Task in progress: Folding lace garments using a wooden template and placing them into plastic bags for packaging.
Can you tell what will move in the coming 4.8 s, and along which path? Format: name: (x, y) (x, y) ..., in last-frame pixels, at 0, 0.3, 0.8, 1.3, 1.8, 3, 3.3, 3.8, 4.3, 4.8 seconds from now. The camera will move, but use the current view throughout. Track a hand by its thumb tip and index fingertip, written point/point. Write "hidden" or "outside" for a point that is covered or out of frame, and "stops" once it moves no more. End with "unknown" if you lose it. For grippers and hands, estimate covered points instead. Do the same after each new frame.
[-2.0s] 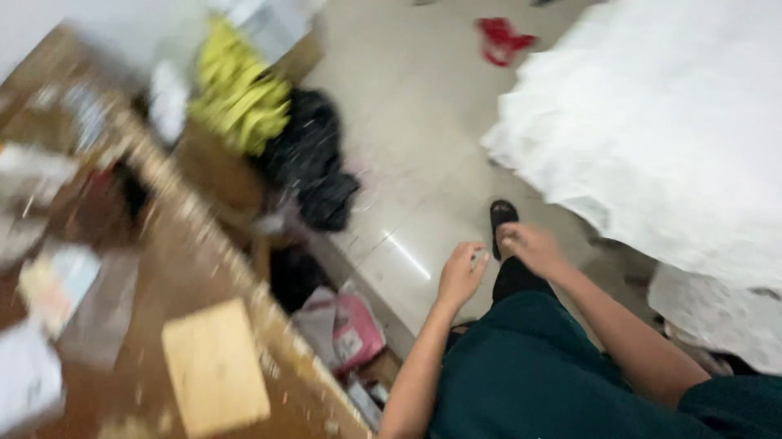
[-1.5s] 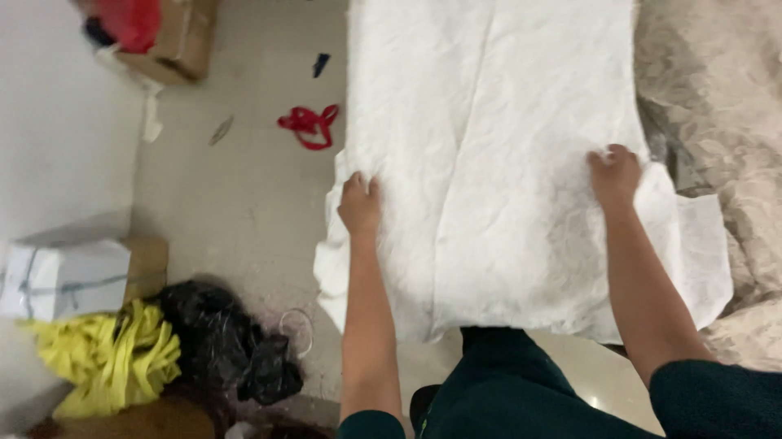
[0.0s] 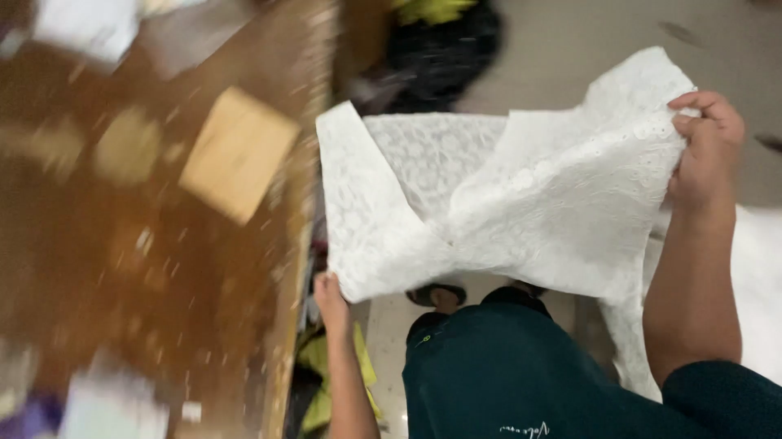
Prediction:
white lace garment: (513, 201) (279, 261) (73, 272) outside (165, 232) (189, 235) (192, 227) (174, 238) (174, 238) (179, 229)
wooden template board: (240, 155) (240, 155) (240, 155) (240, 155) (240, 155) (284, 142) (233, 54) (132, 245) (127, 238) (127, 238)
left hand: (334, 278)/(338, 280) (203, 413)/(210, 409) outside outside (205, 349)/(219, 347) (254, 263)/(234, 256) (244, 266)/(234, 259) (144, 297)/(140, 298) (181, 368)/(181, 393) (195, 295)/(184, 287)
right hand: (674, 135)/(672, 119) (318, 114)/(308, 100) unknown

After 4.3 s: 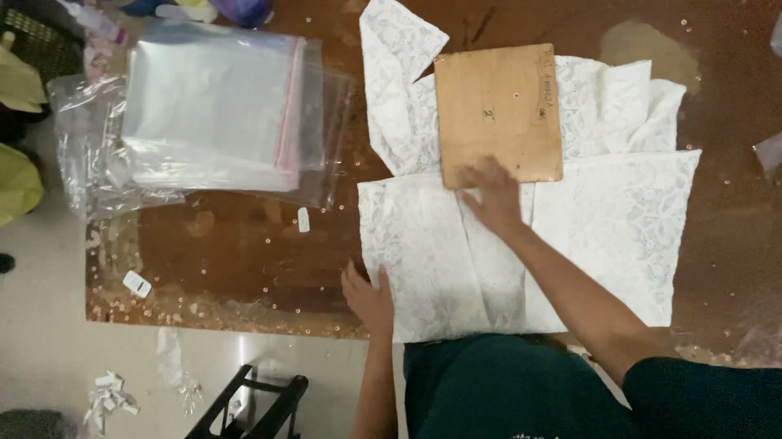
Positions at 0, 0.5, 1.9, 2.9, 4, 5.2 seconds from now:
white lace garment: (532, 201) (544, 209) (567, 216) (548, 216) (548, 219) (500, 212)
left hand: (382, 266)/(349, 262) (500, 322)/(503, 295) (494, 362)/(474, 321) (479, 358)/(489, 323) (495, 250)/(495, 226) (506, 330)/(494, 340)
right hand: (461, 193)/(463, 170) (494, 240)/(489, 223) (498, 329)/(514, 329) (570, 214)/(584, 209) (688, 212)/(717, 218) (482, 178)/(494, 170)

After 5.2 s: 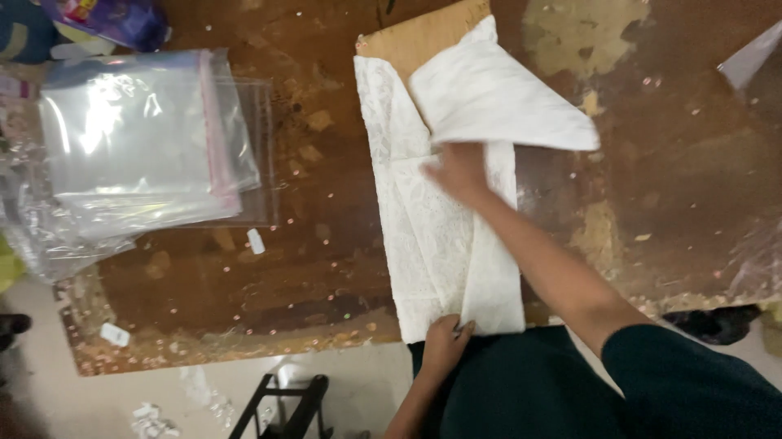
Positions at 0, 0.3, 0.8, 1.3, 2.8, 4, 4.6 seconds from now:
white lace garment: (455, 195) (429, 188) (422, 198) (410, 200) (431, 211) (438, 231) (449, 244)
wooden template board: (418, 39) (418, 39) (418, 39) (418, 39) (418, 39) (400, 158) (500, 312)
left hand: (473, 323)/(462, 336) (442, 288)/(435, 277) (341, 168)/(342, 159) (311, 251)/(305, 253) (381, 309)/(389, 284) (378, 241)/(366, 235) (399, 310)/(405, 293)
right hand: (424, 166)/(436, 155) (459, 216)/(464, 195) (440, 255)/(444, 226) (423, 202)/(427, 169) (516, 242)/(513, 208) (466, 212)/(488, 203) (489, 254)/(503, 183)

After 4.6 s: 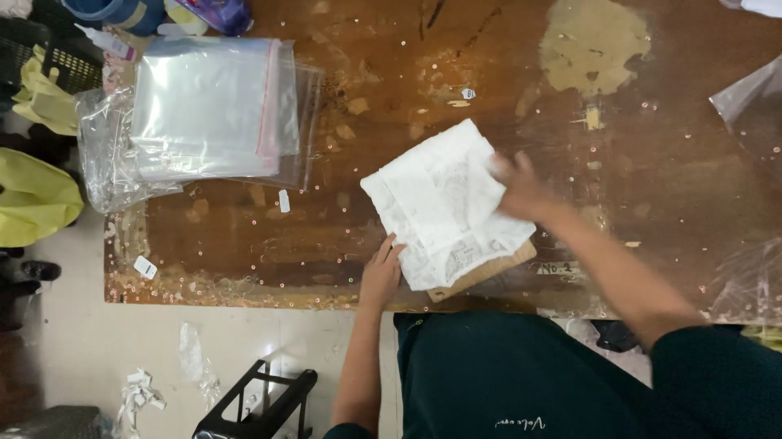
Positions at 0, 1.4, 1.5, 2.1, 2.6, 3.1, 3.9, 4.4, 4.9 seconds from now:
white lace garment: (446, 205) (435, 193) (435, 191) (440, 192) (434, 205) (442, 212) (435, 207) (543, 253) (532, 268)
wooden template board: (483, 271) (470, 267) (471, 264) (616, 243) (630, 182) stops
clear plastic bag: hidden hidden hidden hidden hidden hidden (291, 159) (389, 205) (417, 200)
clear plastic bag: hidden hidden hidden hidden hidden hidden (268, 79) (364, 186) (364, 186)
left hand: (395, 263)/(403, 248) (397, 226)/(383, 216) (411, 196)/(406, 182) (408, 204)/(390, 189) (401, 187)/(363, 198) (420, 229)/(428, 212) (310, 162)/(311, 164) (444, 244)/(448, 220) (449, 215)/(457, 200)
right hand: (477, 209)/(498, 157) (521, 257)/(510, 267) (460, 268)/(456, 274) (669, 293)/(685, 294) (447, 176)/(473, 143) (429, 185)/(450, 170) (433, 186)/(453, 176) (545, 236)/(565, 230) (523, 261)/(520, 238)

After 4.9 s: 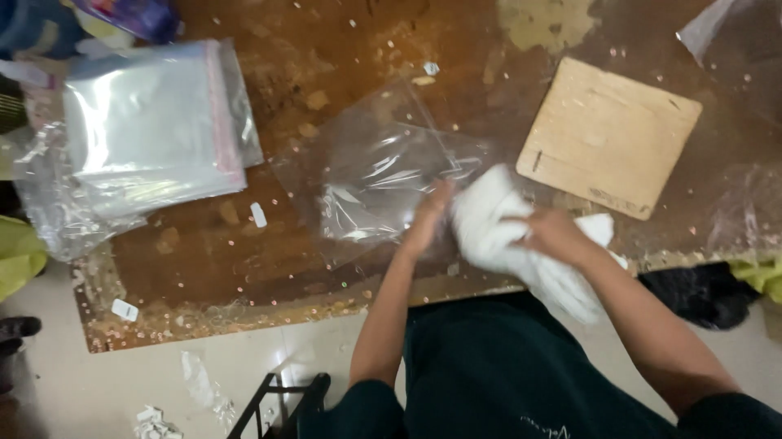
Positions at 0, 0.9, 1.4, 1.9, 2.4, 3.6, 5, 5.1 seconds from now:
white lace garment: (525, 241) (562, 251) (509, 238) (470, 214) (494, 227) (463, 180) (459, 138) (458, 134)
clear plastic bag: (397, 189) (387, 205) (436, 155) (436, 133) (479, 171) (444, 144) (445, 117) (442, 113)
left hand: (432, 200)/(438, 183) (456, 208)/(462, 188) (503, 243)/(521, 224) (422, 234)/(436, 219) (456, 235)/(461, 232) (469, 229)/(471, 226) (434, 172)/(405, 164) (430, 164)/(401, 169)
right hand: (515, 236)/(509, 212) (557, 246)/(564, 222) (473, 239)/(476, 221) (456, 199)/(469, 181) (492, 193)/(504, 182) (413, 206)/(400, 189) (456, 165)/(478, 130) (469, 161)/(500, 125)

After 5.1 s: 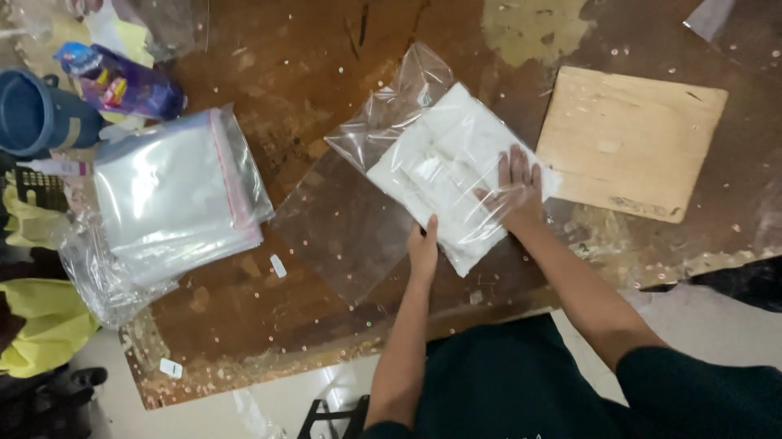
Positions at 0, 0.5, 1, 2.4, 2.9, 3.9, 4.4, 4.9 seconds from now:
white lace garment: (459, 177) (480, 206) (476, 222) (474, 233) (452, 159) (461, 203) (458, 201) (462, 207)
clear plastic bag: (440, 159) (467, 183) (467, 201) (471, 214) (456, 175) (464, 209) stops
left hand: (435, 215)/(408, 218) (467, 239)/(458, 225) (437, 279)/(437, 268) (424, 297)/(427, 295) (412, 263)/(414, 265) (418, 283)/(419, 284) (420, 279)/(427, 279) (392, 290)/(389, 268)
right hand: (476, 200)/(502, 160) (524, 258)/(511, 268) (547, 247)/(544, 229) (544, 270)/(545, 277) (537, 239)/(541, 237) (440, 301)/(434, 292) (430, 296)/(432, 294) (746, 217)/(750, 222)

